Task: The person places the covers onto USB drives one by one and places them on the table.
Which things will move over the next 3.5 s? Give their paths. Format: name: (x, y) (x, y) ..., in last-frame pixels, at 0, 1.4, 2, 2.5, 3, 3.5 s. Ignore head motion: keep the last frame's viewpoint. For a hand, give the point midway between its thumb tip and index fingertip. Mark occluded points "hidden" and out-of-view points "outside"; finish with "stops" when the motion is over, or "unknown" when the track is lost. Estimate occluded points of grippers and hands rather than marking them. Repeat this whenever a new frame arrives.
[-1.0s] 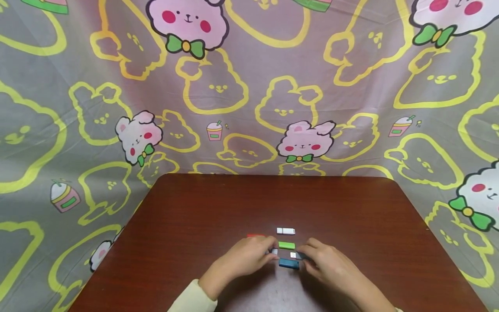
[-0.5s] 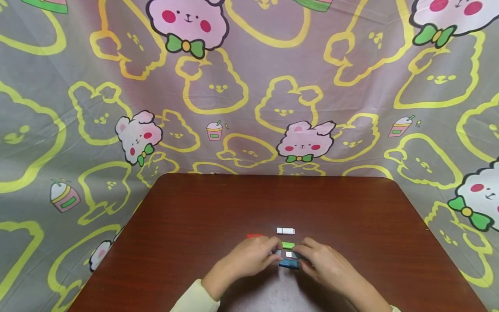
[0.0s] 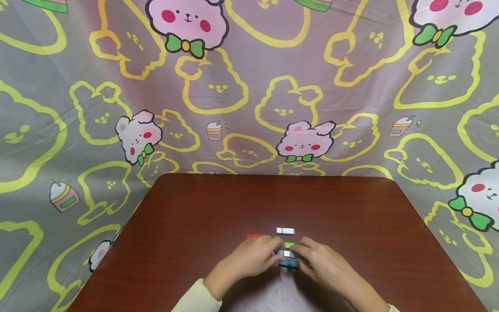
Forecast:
gray USB drive: (292, 254) (294, 253) (304, 246) (311, 243) (315, 246) hidden
gray USB cap: (281, 252) (287, 252) (296, 245) (303, 242) (308, 245) hidden
left hand: (283, 255) (287, 253) (292, 249) (284, 247) (271, 246) unknown
right hand: (293, 256) (292, 253) (304, 248) (311, 245) (317, 248) unknown

